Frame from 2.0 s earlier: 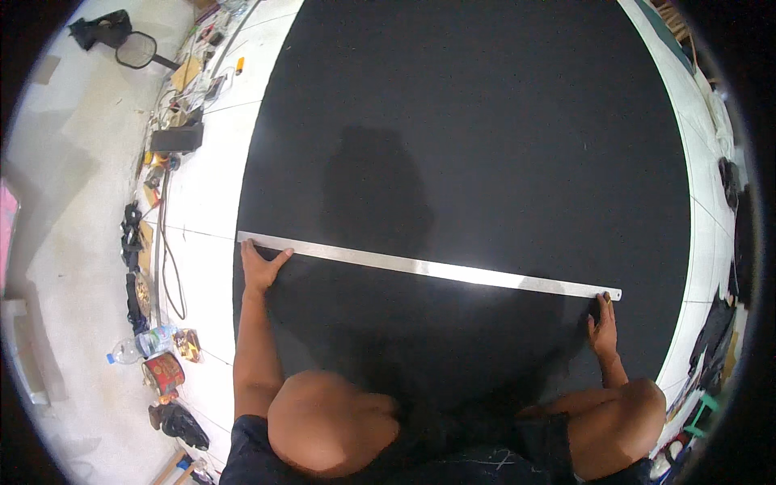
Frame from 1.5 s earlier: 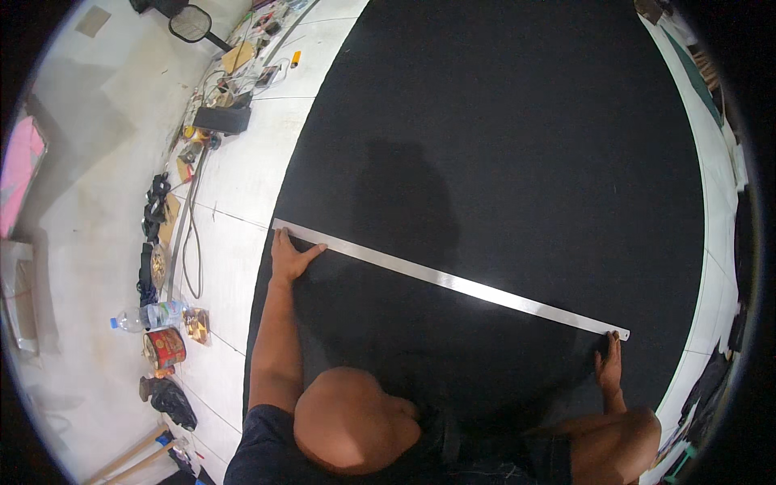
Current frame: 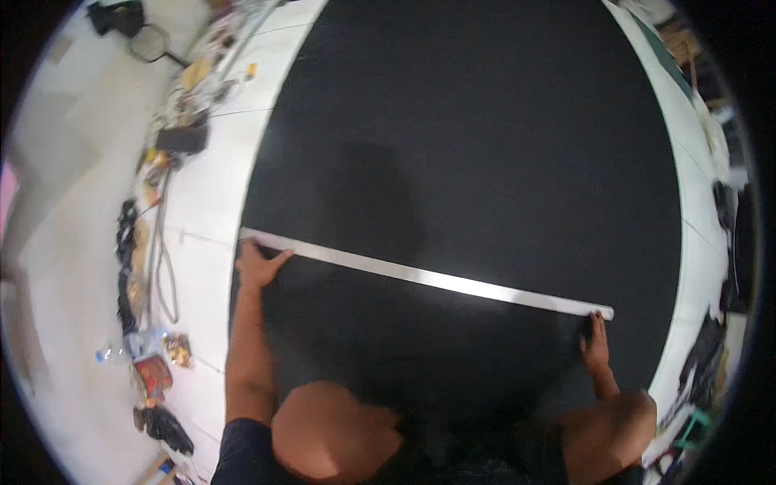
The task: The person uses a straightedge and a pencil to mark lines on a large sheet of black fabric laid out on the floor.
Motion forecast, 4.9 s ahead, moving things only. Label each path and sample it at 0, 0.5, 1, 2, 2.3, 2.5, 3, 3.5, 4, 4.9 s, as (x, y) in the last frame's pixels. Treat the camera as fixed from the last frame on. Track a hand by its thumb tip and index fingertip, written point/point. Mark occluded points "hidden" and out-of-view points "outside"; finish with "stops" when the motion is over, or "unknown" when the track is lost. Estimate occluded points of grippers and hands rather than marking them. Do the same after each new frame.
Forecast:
long steel ruler: (426, 278) (465, 285) (466, 286) (465, 294) (468, 296) (469, 295) (461, 306) (453, 308) (451, 303) (423, 277)
yellow pencil: (597, 318) (595, 323) (593, 328) (591, 334) (592, 335) (594, 333) (587, 345) (599, 340) (592, 336) (584, 315)
left hand: (288, 254)/(249, 239) (274, 247)/(244, 232) (271, 247)/(244, 232) (260, 249)/(239, 237) (258, 249)/(239, 238) (260, 250)/(241, 238) (271, 254)/(248, 242) (304, 275)/(274, 263) unknown
right hand: (582, 339)/(592, 312) (576, 335)/(591, 314) (574, 335)/(591, 318) (574, 337)/(590, 321) (575, 338)/(590, 322) (576, 337)/(591, 320) (570, 358)/(580, 339) (580, 351)/(593, 337) (575, 346)/(591, 329) (571, 340)/(583, 311)

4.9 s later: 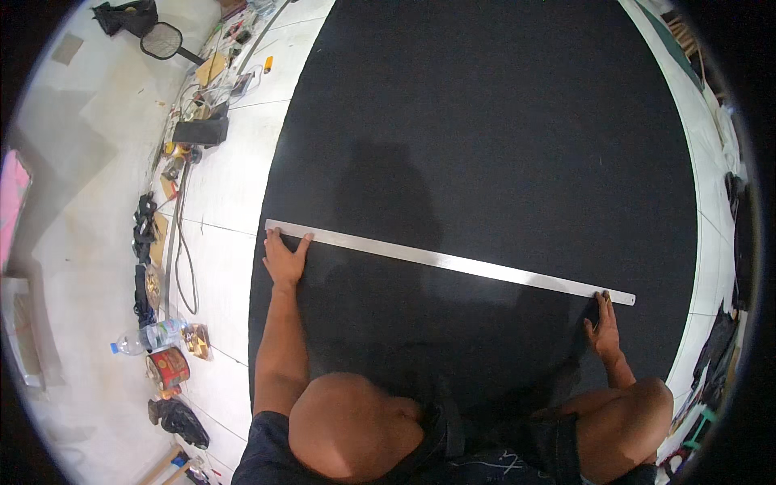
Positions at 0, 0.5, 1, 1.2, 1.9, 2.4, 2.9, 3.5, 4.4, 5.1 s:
long steel ruler: (449, 262) (447, 268) (455, 270) (459, 268) (466, 267) (465, 266) (439, 260) (398, 261) (416, 257) (468, 266)
yellow pencil: (604, 302) (605, 310) (605, 308) (605, 304) (602, 303) (605, 297) (562, 204) (293, 210) hidden (630, 302)
right hand: (592, 328)/(603, 298) (590, 334)/(601, 304) (588, 333)/(600, 303) (588, 328)/(599, 299) (587, 324)/(598, 293) (595, 320)/(603, 291) (558, 213)/(558, 211) (289, 213)/(291, 211) (374, 253)/(372, 248) (625, 314)/(621, 302)

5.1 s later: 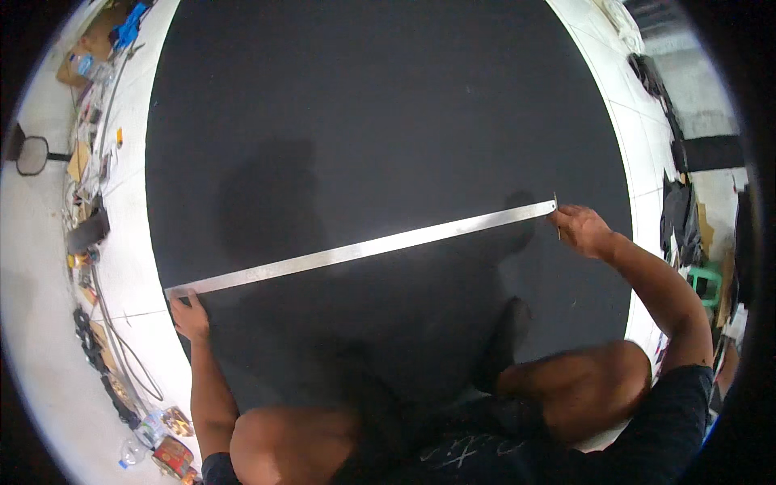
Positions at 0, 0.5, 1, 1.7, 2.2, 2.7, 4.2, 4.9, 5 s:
long steel ruler: (360, 250) (408, 255) (510, 237) (532, 218) (526, 225) (524, 226) (541, 223) (519, 231) (518, 230)
yellow pencil: (557, 213) (534, 249) (571, 226) (593, 210) (605, 216) (603, 218) (600, 219) (460, 239) (456, 237)
left hand: (190, 291)/(174, 292) (233, 297)/(204, 291) (361, 291)/(332, 286) (365, 268)/(331, 261) (389, 254)/(343, 254) (385, 254)/(340, 256) (384, 263)/(324, 259) (401, 264)/(336, 260) (401, 264)/(337, 261)
right hand: (555, 227)/(546, 217) (524, 261)/(525, 240) (559, 226)/(569, 219) (587, 206)/(594, 201) (598, 211)/(604, 207) (597, 211)/(603, 208) (592, 214)/(598, 211) (465, 242)/(456, 234) (457, 243)/(451, 235)

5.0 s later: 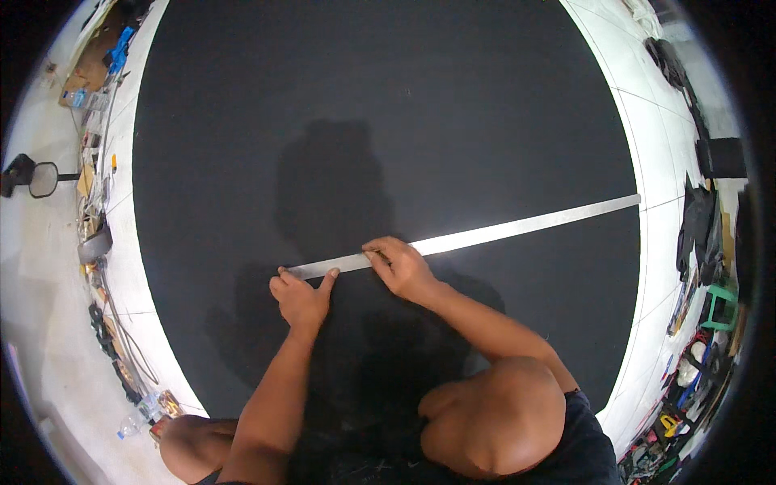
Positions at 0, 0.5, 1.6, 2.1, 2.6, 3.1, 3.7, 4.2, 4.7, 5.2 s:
long steel ruler: (468, 238) (468, 239) (479, 254) (498, 236) (464, 189) (469, 171) (430, 172) (408, 138) (402, 129) (396, 94)
yellow pencil: (372, 251) (431, 245) (643, 202) (573, 222) (547, 182) (533, 156) (509, 213) (570, 204) (458, 201) (619, 219)
left hand: (334, 274)/(279, 270) (335, 274)/(278, 270) (305, 283)/(260, 277) (312, 285)/(262, 280) (283, 226)/(242, 222) (239, 265)/(222, 232) (187, 234)/(172, 211) (270, 121)/(265, 99) (307, 73)/(305, 49) (305, 76)/(300, 50)
right hand: (372, 257)/(368, 248) (432, 249)/(433, 243) (642, 196)/(641, 198) (565, 235)/(566, 224) (539, 195)/(538, 189) (515, 178)/(527, 166) (482, 231)/(500, 227) (559, 214)/(563, 215) (438, 213)/(447, 197) (591, 237)/(597, 226)

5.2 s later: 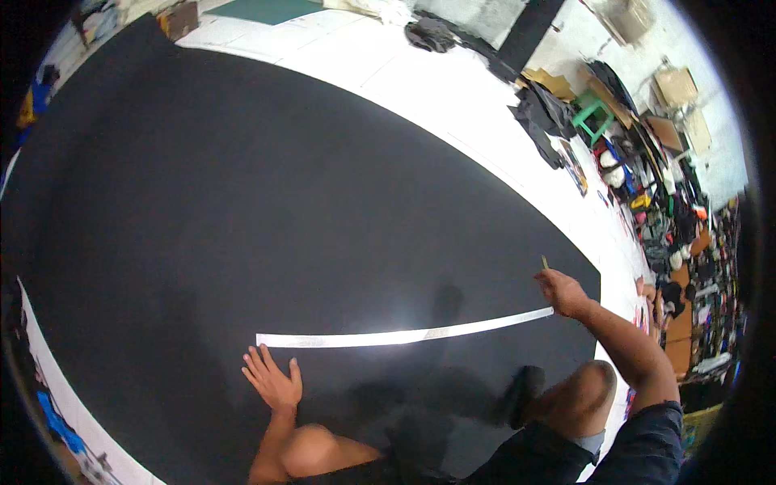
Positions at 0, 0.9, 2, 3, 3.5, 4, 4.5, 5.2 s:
long steel ruler: (409, 336) (401, 346) (369, 375) (365, 374) (366, 371) (365, 372) (362, 372) (357, 370)
yellow pencil: (546, 266) (481, 347) (474, 398) stops
left hand: (292, 362)/(260, 346) (240, 343)/(218, 320) (208, 287)/(187, 264) (217, 301)/(194, 273) (220, 302)/(198, 273) stops
right hand: (543, 289)/(539, 279) (476, 362)/(477, 346) (465, 412)/(465, 402) (467, 415)/(467, 407) stops

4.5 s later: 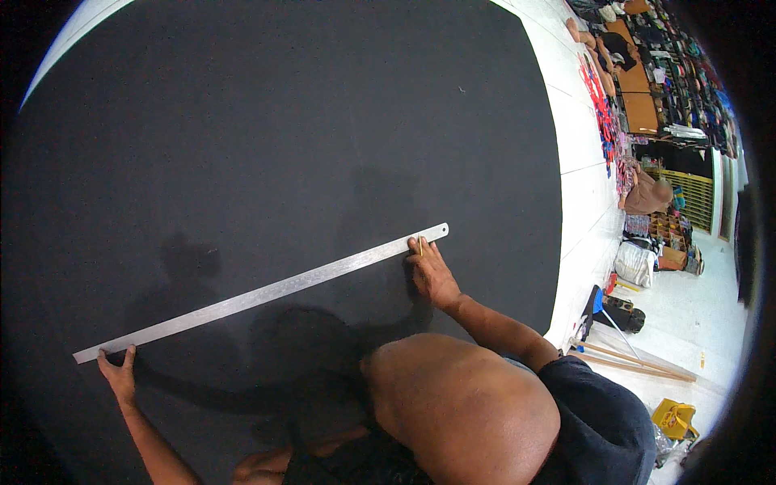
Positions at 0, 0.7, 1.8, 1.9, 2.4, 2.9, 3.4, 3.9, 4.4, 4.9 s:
long steel ruler: (267, 293) (258, 297) (144, 328) (143, 327) (145, 327) (159, 343) (225, 359) (236, 386) (237, 410) (259, 429)
yellow pencil: (421, 246) (421, 246) (66, 353) (66, 356) (65, 357) (210, 308) (180, 286) (98, 421) hidden hidden
left hand: (128, 349)/(100, 350) (130, 349)/(101, 349) (147, 334)/(111, 339) (149, 333)/(110, 337) (149, 334)/(111, 338) (153, 353)/(116, 364) (270, 432)/(276, 456) (339, 411)/(365, 418) (345, 410)/(382, 410) (344, 413)/(384, 408)
right hand: (418, 271)/(410, 260) (417, 272)/(410, 259) (68, 363)/(68, 354) (69, 364)/(69, 356) (65, 365)/(65, 358) (196, 300)/(210, 304) (176, 292)/(185, 281) (103, 425)/(97, 415) (195, 415)/(193, 417) (186, 426)/(187, 427)

